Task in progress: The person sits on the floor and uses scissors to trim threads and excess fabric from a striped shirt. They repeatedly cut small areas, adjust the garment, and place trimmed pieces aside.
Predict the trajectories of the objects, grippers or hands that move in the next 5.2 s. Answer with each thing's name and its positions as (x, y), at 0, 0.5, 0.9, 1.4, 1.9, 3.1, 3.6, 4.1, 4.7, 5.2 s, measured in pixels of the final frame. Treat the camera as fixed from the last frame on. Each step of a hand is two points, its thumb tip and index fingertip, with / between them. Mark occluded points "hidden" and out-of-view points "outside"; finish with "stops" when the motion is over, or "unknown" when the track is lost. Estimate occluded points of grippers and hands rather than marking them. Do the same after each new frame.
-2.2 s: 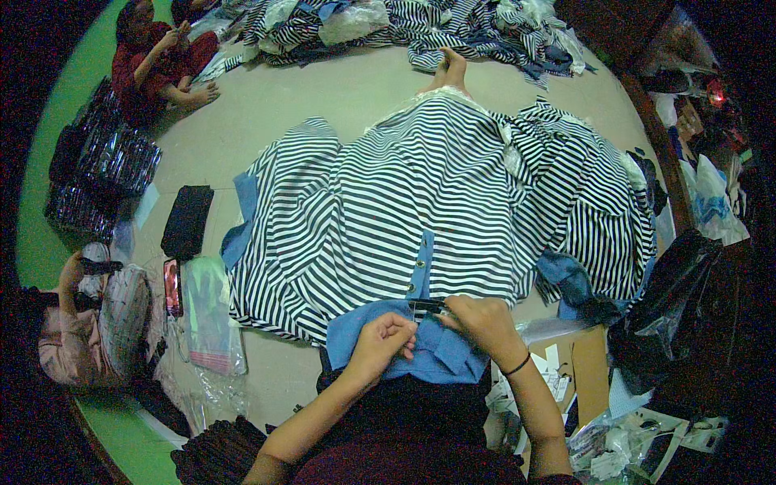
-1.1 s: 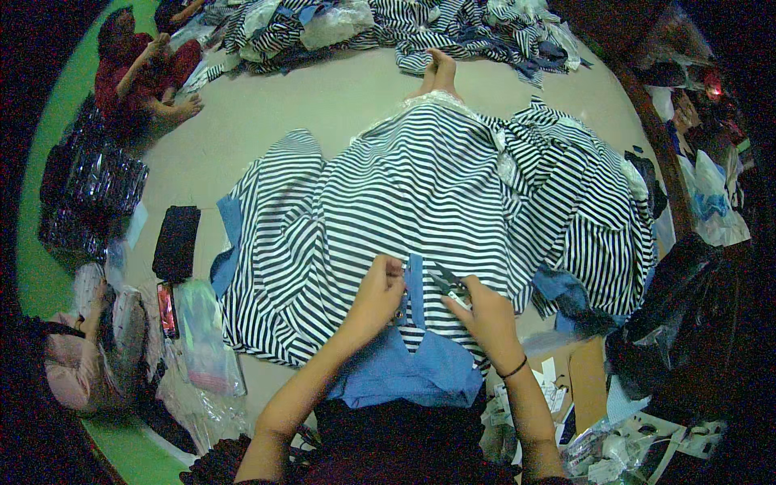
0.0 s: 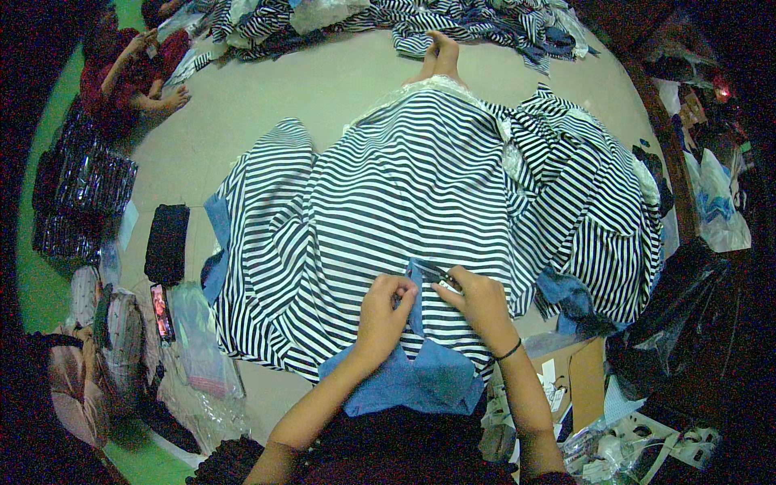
black thread snips: (439, 276) (436, 300) (439, 317) (439, 309) (435, 325) (464, 336) (458, 335) (453, 339) (448, 355) (435, 362)
left hand: (413, 292)/(409, 288) (401, 287)/(398, 287) (411, 322)/(403, 322) (410, 316)/(405, 315) (404, 314)/(399, 314) (430, 326)/(421, 302) (417, 342)/(414, 344) (417, 340)/(407, 321) (412, 342)/(405, 341) (406, 345)/(403, 344)
right hand: (434, 290)/(453, 279) (433, 313)/(452, 305) (439, 330)/(457, 319) (437, 323)/(457, 316) (432, 340)/(450, 328) (453, 351)/(458, 340) (446, 350)/(458, 337) (446, 354)/(463, 344) (441, 370)/(451, 367) (432, 362)/(435, 383)

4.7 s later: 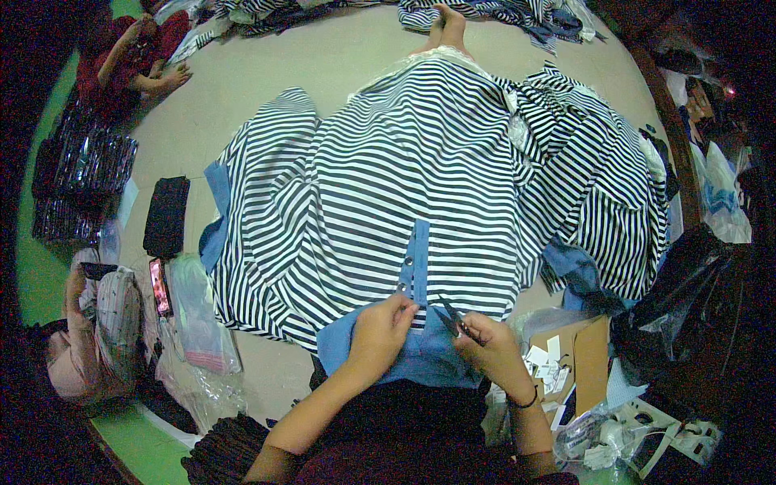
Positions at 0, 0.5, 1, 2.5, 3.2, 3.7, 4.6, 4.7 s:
black thread snips: (453, 321) (439, 330) (431, 329) hidden hidden hidden hidden hidden
striped shirt with blue collar and lace hem: (417, 211) (417, 211) (416, 212) (418, 207) (420, 195) stops
left hand: (416, 309)/(409, 309) (410, 312)/(406, 312) (409, 314)/(406, 314) (429, 392)/(458, 369) (409, 248)/(410, 240) (415, 242)/(411, 236) (405, 233)/(400, 232) (405, 233)/(400, 233)
right hand: (446, 338)/(457, 335) (437, 330)/(439, 353) (433, 328)/(436, 354) (524, 283)/(533, 285) (425, 240)/(428, 231) (421, 242)/(424, 235) (412, 242)/(417, 241) (413, 240)/(417, 240)

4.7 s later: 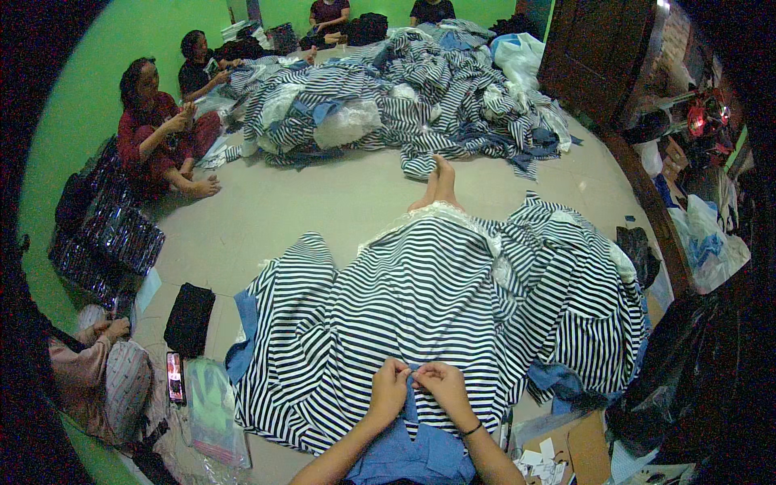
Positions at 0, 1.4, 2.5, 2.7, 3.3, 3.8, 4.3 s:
left hand: (406, 369)/(402, 368) (408, 394)/(406, 391) (409, 389)/(406, 388) (407, 388)/(403, 389) (404, 389)/(399, 388) (402, 393)/(394, 389) (398, 401)/(398, 396)
right hand: (413, 374)/(416, 373) (414, 397)/(421, 392) (414, 399)/(417, 394) (413, 398)/(416, 393) (414, 396)/(414, 392) (418, 392)/(419, 393) (404, 413)/(419, 403)

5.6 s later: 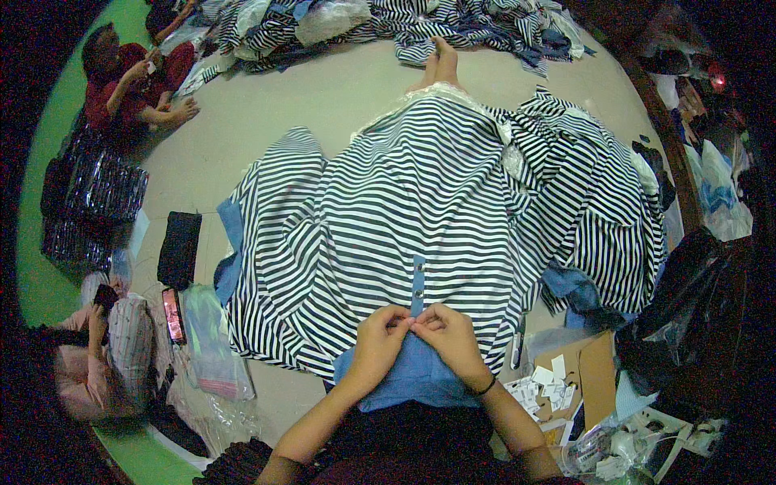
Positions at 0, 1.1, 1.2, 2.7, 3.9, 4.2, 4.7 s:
striped shirt with blue collar and lace hem: (417, 238) (416, 242) (415, 243) (420, 235) (422, 241) (422, 253) (423, 255)
left hand: (411, 321)/(408, 316) (379, 381)/(377, 364) (379, 379)/(376, 364) (301, 329)/(318, 325) (317, 379)/(311, 369) (338, 385)/(350, 377) (285, 351)/(296, 340)
right hand: (415, 326)/(418, 320) (461, 381)/(450, 362) (463, 379)/(454, 362) (537, 323)/(523, 314) (523, 360)/(523, 354) (492, 392)/(483, 387) (499, 391)/(497, 386)

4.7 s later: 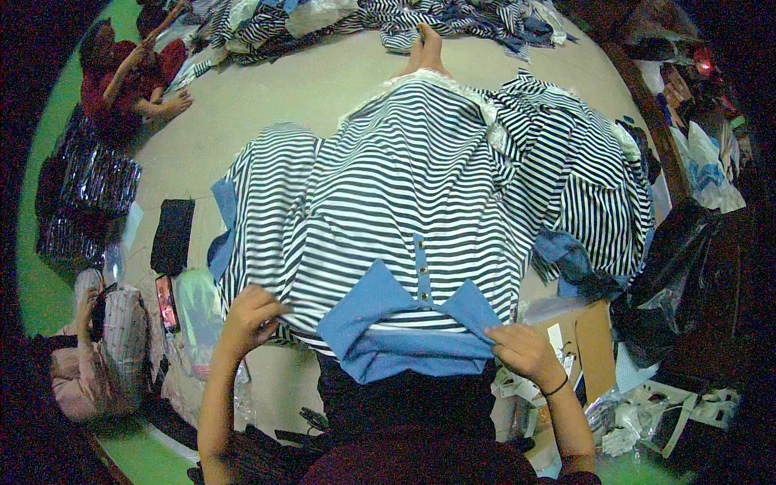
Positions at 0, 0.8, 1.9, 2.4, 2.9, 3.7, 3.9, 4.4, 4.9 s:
black thread snips: hidden hidden (515, 323) (533, 308) (524, 271) (453, 212) (458, 217) (460, 216) (430, 251)
striped shirt with blue collar and lace hem: (412, 218) (410, 225) (410, 227) (411, 211) (404, 193) (402, 199) stops
left hand: (278, 324)/(289, 311) (371, 376)/(385, 341) (345, 133)/(340, 123) (333, 76)/(335, 78) (425, 206)/(423, 206) (403, 219)/(400, 211) (420, 243)/(412, 228) (409, 227)/(407, 227) (406, 219)/(406, 220)
right hand: (496, 356)/(495, 350) (462, 354)/(458, 311) (503, 334)/(517, 325) (526, 327)/(535, 321) (506, 284)/(510, 271) (428, 225)/(430, 226) (437, 223)/(436, 221) (447, 221)/(451, 218) (423, 269)/(438, 267)

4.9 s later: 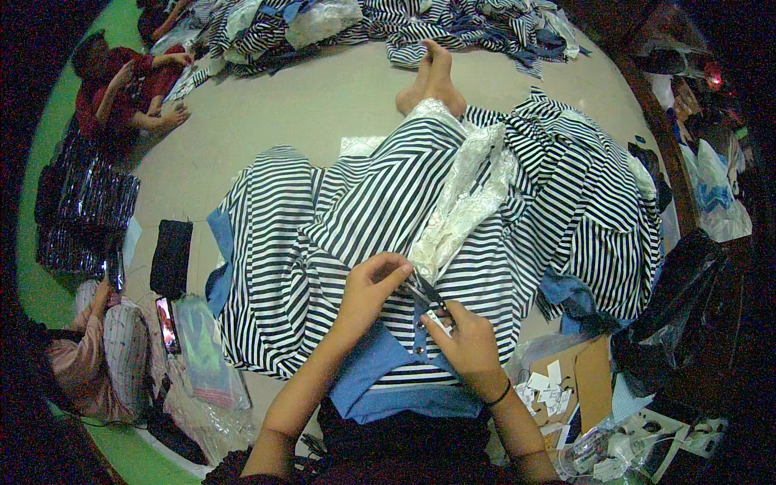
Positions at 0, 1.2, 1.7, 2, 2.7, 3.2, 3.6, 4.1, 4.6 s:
black thread snips: (433, 301) (432, 305) (445, 293) (458, 289) (454, 276) (478, 255) (459, 262) (505, 238) (448, 273)
striped shirt with blue collar and lace hem: (404, 246) (404, 246) (405, 250) (406, 250) (406, 251) (406, 254) (406, 255) (406, 262) (406, 263)
left hand: (409, 268)/(410, 267) (407, 272)/(407, 269) (411, 295)/(410, 289) (410, 303)/(408, 299) (411, 306)/(411, 304) (408, 331)/(407, 328) (358, 330)/(357, 331) (290, 380)/(289, 379) (272, 442)/(266, 435)
right hand: (425, 320)/(441, 316) (427, 320)/(442, 319) (434, 309)/(450, 304) (445, 302)/(460, 296) (445, 289)/(459, 278) (463, 273)/(479, 265) (449, 276)/(465, 266) (491, 249)/(503, 248) (444, 288)/(451, 269)

